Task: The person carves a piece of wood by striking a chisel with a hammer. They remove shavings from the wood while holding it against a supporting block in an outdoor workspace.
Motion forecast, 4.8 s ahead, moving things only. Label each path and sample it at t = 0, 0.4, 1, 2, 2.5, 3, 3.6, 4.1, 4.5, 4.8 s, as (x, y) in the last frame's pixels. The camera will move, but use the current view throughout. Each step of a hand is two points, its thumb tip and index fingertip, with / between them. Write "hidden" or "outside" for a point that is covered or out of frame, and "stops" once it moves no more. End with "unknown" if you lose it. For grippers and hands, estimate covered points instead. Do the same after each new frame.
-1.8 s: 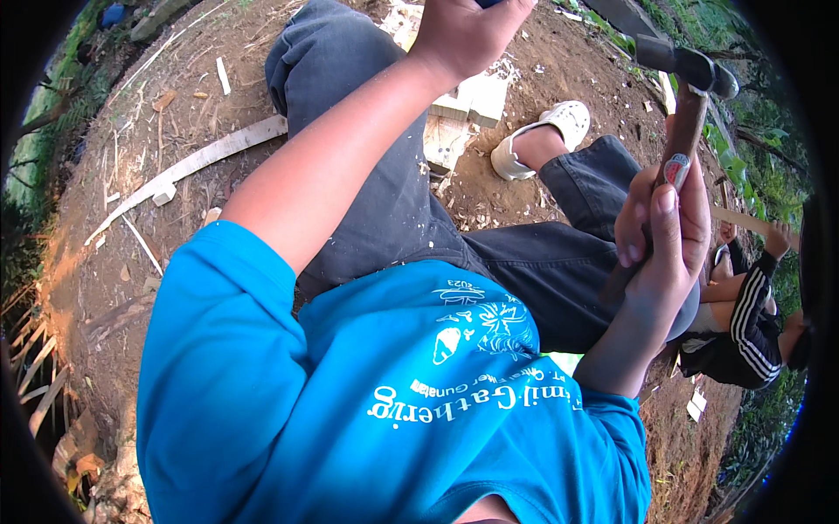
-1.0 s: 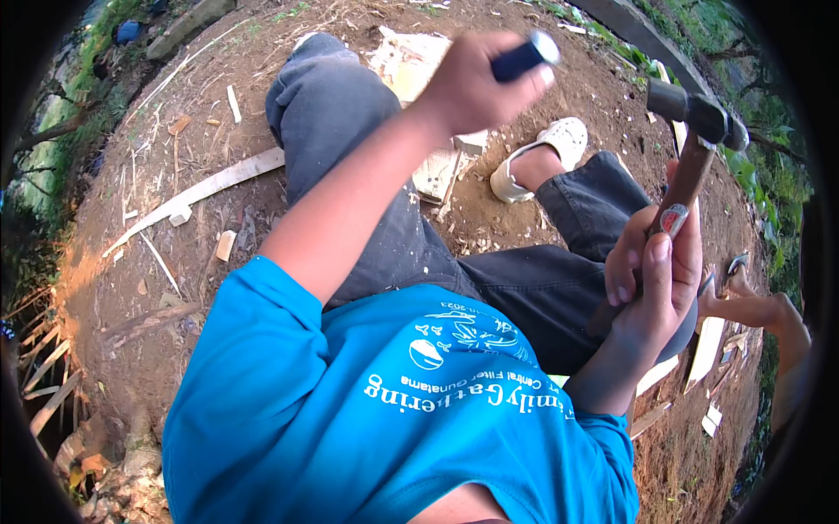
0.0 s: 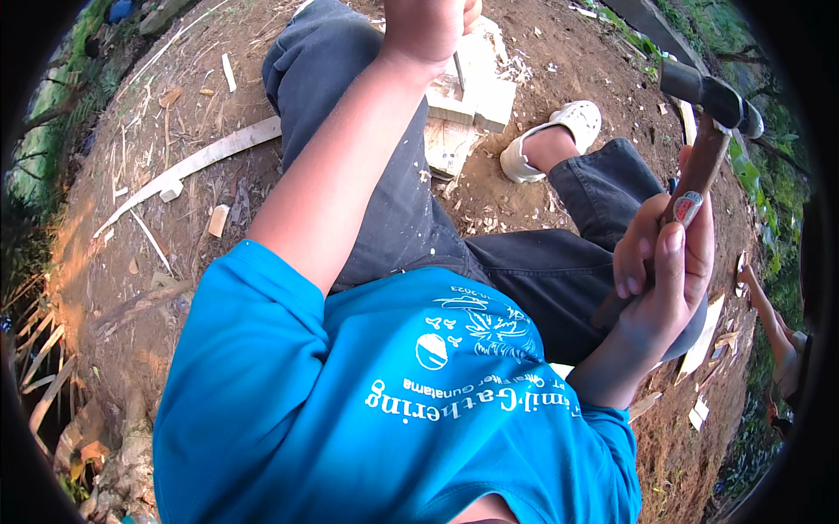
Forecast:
ball-peen hammer with wooden handle: (695, 181) (698, 186) (714, 214) (708, 208) (710, 205) (714, 221) (727, 206) (720, 206) (717, 197) (727, 204)
chisel with blue handle: (458, 65) (524, 7) (551, 34) (457, 67) (527, 95) (575, 120) (454, 60) (455, 63) (534, 58) (584, 61)
left hand: outside outside/(533, 18) (576, 57)/(565, 56) outside outside/(512, 14) (573, 135)/(568, 120) outside outside outside (591, 61)/(580, 61)
right hand: (684, 219)/(675, 155) (688, 226)/(674, 150) (701, 251)/(693, 178) (694, 247)/(686, 171) (692, 247)/(696, 166) (693, 259)/(693, 182) (713, 244)/(709, 174) (707, 240)/(701, 174) (700, 237)/(704, 161) (711, 245)/(712, 166)

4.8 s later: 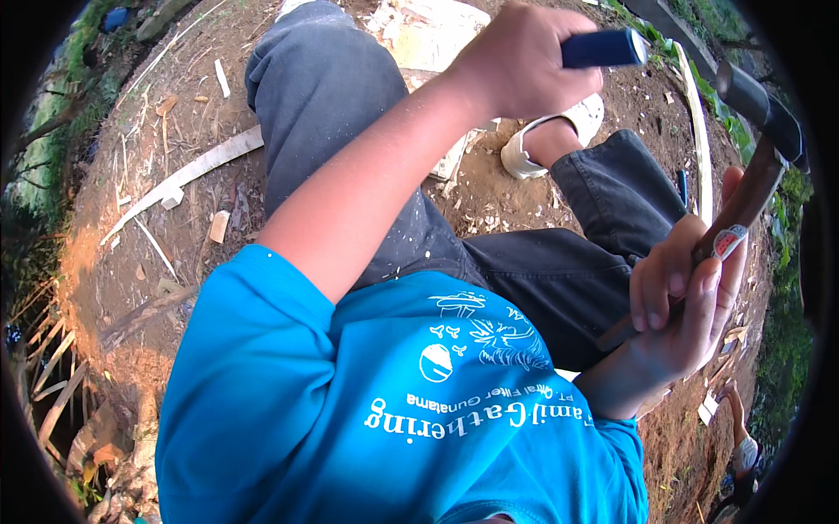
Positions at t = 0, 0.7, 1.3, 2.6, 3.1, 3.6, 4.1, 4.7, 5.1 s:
ball-peen hammer with wooden handle: (741, 216) (725, 205) (715, 175) (720, 170) (717, 177) (711, 175) (706, 163) (690, 103) (669, 14)
chisel with blue handle: (579, 51) (609, 113) (616, 98) (588, 151) (609, 114) (596, 135) (612, 143) (613, 147) (584, 89)
left hand: (588, 50)/(575, 51) (602, 130)/(593, 110) (607, 115)/(606, 104) (578, 150)/(580, 137) (601, 136)/(596, 120) (578, 144)/(575, 134) (597, 147)/(595, 135) (598, 164)/(594, 146) (587, 100)/(566, 85)
right hand: (721, 265)/(724, 169) (708, 253)/(704, 170) (695, 225)/(694, 148) (703, 221)/(702, 149) (699, 227)/(698, 153) (694, 220)/(694, 153) (687, 206)/(688, 141) (628, 135)/(681, 90) (618, 69)/(656, 15)

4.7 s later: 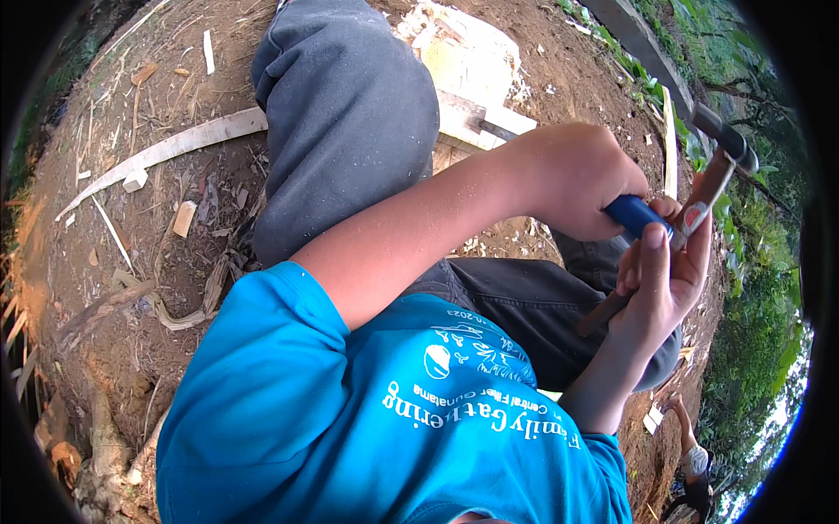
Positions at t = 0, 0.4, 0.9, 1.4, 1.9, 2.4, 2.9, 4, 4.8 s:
ball-peen hammer with wooden handle: (701, 199) (717, 136) (710, 126) (694, 145) (677, 154) (665, 156) (644, 150) (626, 52) (631, 126)
chisel with blue handle: (623, 211) (614, 159) (625, 152) (614, 159) (606, 163) (597, 163) (576, 163) (613, 130) (603, 175)
left hand: (607, 222)/(606, 206) (613, 168)/(599, 152) (614, 158)/(607, 144) (598, 168)/(597, 151) (592, 174)/(592, 154) (590, 173)/(585, 155) (575, 166)/(566, 154) (621, 149)/(614, 136) (597, 182)/(595, 172)
right hand: (650, 217)/(693, 180) (663, 169)/(701, 124) (665, 158)/(693, 107) (652, 172)/(682, 129) (636, 180)/(667, 140) (627, 180)/(653, 140) (605, 183)/(632, 130) (619, 107)/(624, 47) (613, 172)/(633, 114)

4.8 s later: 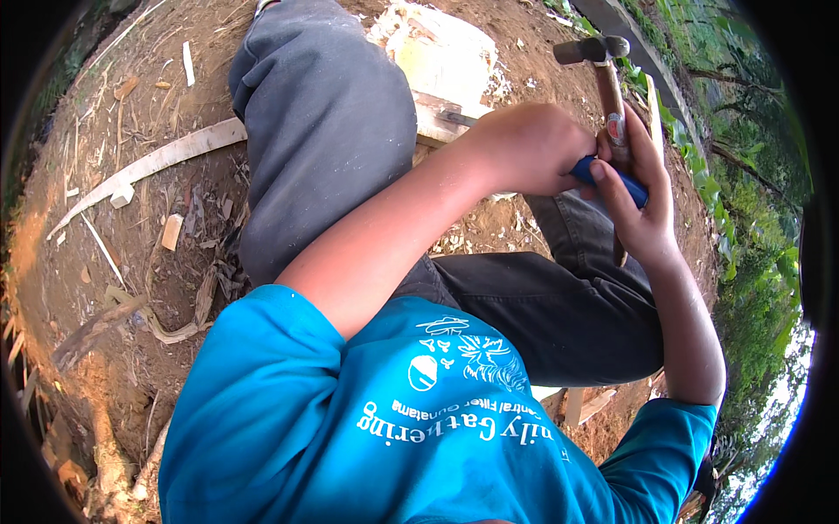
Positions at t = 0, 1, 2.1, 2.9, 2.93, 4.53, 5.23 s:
ball-peen hammer with wooden handle: (613, 118) (598, 121) (570, 130) (599, 26) (598, 25) (608, 94) (560, 15)
chisel with blue handle: (586, 169) (571, 172) (555, 168) (603, 121) (603, 120) (590, 155) (572, 110)
left hand: (580, 176)/(579, 166) (567, 179)/(573, 164) (541, 170)/(545, 156) (606, 123)/(595, 109) (605, 121)/(596, 106) (590, 155)/(593, 136) (593, 115)/(588, 90)
right hand: (596, 165)/(615, 105) (582, 180)/(603, 102) (556, 178)/(574, 109) (602, 88)/(603, 7) (601, 84)/(603, 4) (602, 141)/(614, 75) (568, 85)/(553, 1)

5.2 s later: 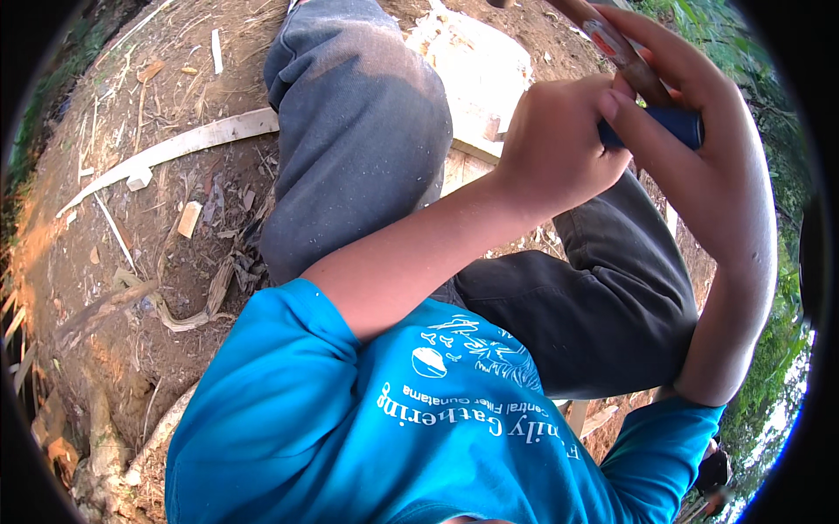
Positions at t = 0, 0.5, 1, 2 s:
ball-peen hammer with wooden handle: (610, 43) (592, 45) (630, 127) (633, 88)
chisel with blue handle: (611, 131) (600, 133) (613, 175) (619, 155)
left hand: (626, 137)/(624, 113) (615, 140)/(617, 121) (601, 175)/(606, 160) (631, 162)/(626, 144)
right hand: (613, 109)/(603, 28) (608, 105)/(601, 25) (624, 170)/(635, 111) (633, 153)/(638, 74)

